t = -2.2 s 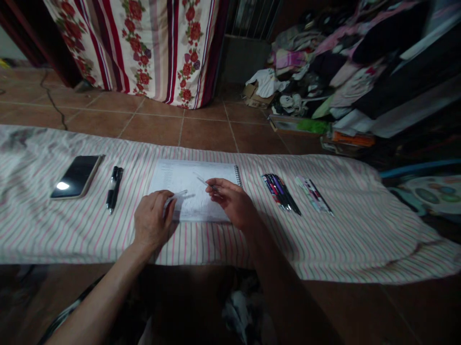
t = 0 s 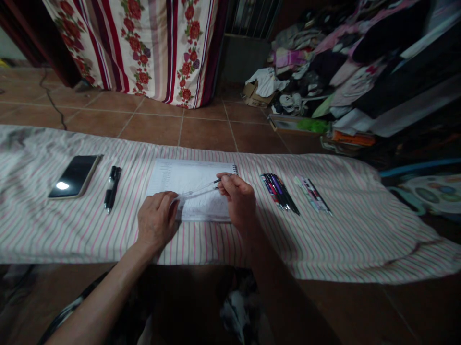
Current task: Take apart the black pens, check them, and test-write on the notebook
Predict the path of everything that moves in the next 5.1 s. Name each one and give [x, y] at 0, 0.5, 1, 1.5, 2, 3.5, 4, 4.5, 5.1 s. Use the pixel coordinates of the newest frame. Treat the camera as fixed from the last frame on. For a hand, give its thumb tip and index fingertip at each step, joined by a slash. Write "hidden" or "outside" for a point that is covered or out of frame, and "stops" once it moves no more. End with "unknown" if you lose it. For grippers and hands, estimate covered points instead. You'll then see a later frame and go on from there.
thin ink refill: [206, 186] [205, 186] [205, 186] [204, 186] [205, 186] [192, 193] [183, 194] [183, 194] [186, 195]
right hand: [223, 177]/[218, 179] [223, 177]/[217, 178] [222, 177]/[218, 181] [222, 177]/[216, 178] [222, 177]/[216, 180] [204, 187]/[197, 191] [196, 192]/[187, 188] [225, 183]/[221, 179] [228, 189]/[225, 186]

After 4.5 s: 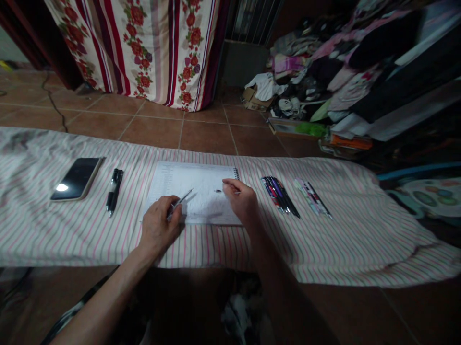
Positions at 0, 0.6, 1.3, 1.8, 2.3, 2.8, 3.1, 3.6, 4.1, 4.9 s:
clear pen barrel: [180, 200] [184, 201] [187, 202] [188, 203] [191, 204] [193, 205] [192, 206] [193, 206] [194, 206] [190, 206]
thin ink refill: [184, 196] [188, 198] [191, 198] [193, 199] [195, 202] [195, 203] [195, 204] [196, 205] hidden hidden
black pen grip sleeve: [229, 192] [232, 191] [223, 182] [213, 190] [210, 192] [208, 195] [207, 197] [207, 198] [204, 200] [199, 200]
left hand: [179, 206]/[179, 203] [183, 207]/[183, 204] [186, 208]/[186, 204] [187, 210]/[187, 205] [189, 211]/[190, 207] [190, 212]/[191, 208] [190, 212]/[191, 208] [190, 213]/[192, 208] stops
right hand: [226, 186]/[222, 182] [229, 192]/[226, 189] [223, 185]/[221, 178] [217, 192]/[213, 188] [213, 193]/[210, 187] [213, 194]/[211, 183] [212, 195]/[209, 184] [211, 197]/[208, 186] [208, 200]/[204, 191] [201, 203]/[200, 193]

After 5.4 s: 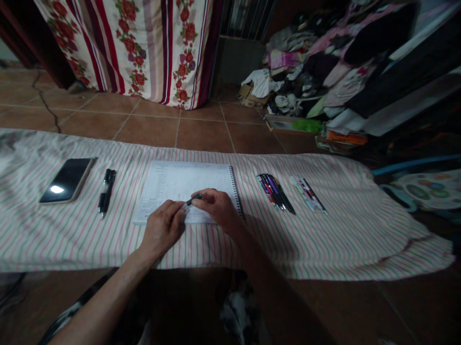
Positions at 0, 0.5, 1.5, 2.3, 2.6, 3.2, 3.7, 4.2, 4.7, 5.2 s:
black pen grip sleeve: [192, 199] [191, 197] [193, 195] [196, 196] [195, 197] [193, 195] [195, 197] [195, 196] [191, 196] [187, 189]
right hand: [192, 202]/[192, 199] [190, 201]/[186, 196] [191, 198]/[187, 191] [191, 199]/[187, 195] [189, 198]/[187, 200] [192, 198]/[187, 195] [188, 198]/[192, 205] [188, 197]/[187, 199] [186, 200]/[184, 200] [219, 190]/[217, 185]

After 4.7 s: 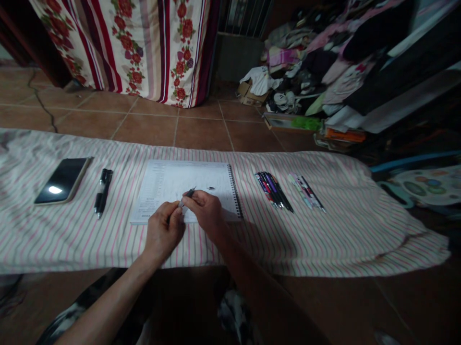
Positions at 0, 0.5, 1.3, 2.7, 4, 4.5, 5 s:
clear pen barrel: [182, 204] [177, 200] [175, 203] [166, 208] [164, 208] [167, 208] [177, 209]
black pen grip sleeve: [189, 195] [185, 188] [184, 194] [176, 202] [172, 197] [172, 197] [184, 196]
small pen tip cone: [211, 188] [211, 188] [208, 186] [194, 189] hidden hidden hidden
left hand: [180, 209]/[184, 206] [175, 206]/[179, 204] [173, 209]/[176, 208] [165, 215]/[169, 208] [165, 215]/[169, 213] [167, 213]/[172, 212] [176, 216]/[180, 220]
right hand: [183, 199]/[181, 199] [217, 189]/[215, 183] [208, 187]/[205, 184] [197, 192]/[192, 187] [204, 193]/[202, 193] [188, 194]/[185, 195] [179, 200]/[176, 199]

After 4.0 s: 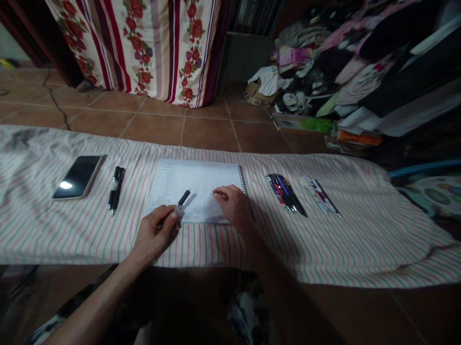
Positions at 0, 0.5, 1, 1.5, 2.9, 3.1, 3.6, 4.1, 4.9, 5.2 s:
clear pen barrel: [176, 208] [179, 207] [189, 209] [192, 206] [188, 207] stops
black pen grip sleeve: [184, 197] [184, 197] [197, 196] [206, 188] [206, 192] [207, 192] [205, 198] [208, 189] [213, 180] [215, 180]
left hand: [177, 214]/[181, 213] [180, 213]/[184, 211] [189, 216]/[191, 220] [189, 218]/[192, 219] [184, 217]/[187, 219] stops
right hand: [215, 194]/[213, 194] [200, 195]/[197, 196] [192, 200]/[188, 199] [202, 191]/[197, 187] [212, 192]/[209, 180] [210, 193]/[210, 187] [204, 199]/[200, 196] [211, 184]/[208, 180] [216, 181]/[214, 184] [216, 181]/[210, 179]

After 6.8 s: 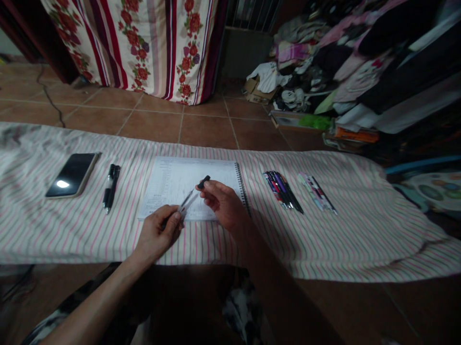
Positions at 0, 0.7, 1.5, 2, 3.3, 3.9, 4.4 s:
black pen grip sleeve: [204, 182] [202, 183] [198, 187] [196, 190] [185, 198] stops
right hand: [205, 182]/[201, 185] [203, 183]/[201, 187] [198, 190]/[198, 189] [195, 193]/[196, 190] [182, 204]/[184, 201] [185, 198]/[180, 195] [182, 198]/[178, 198]

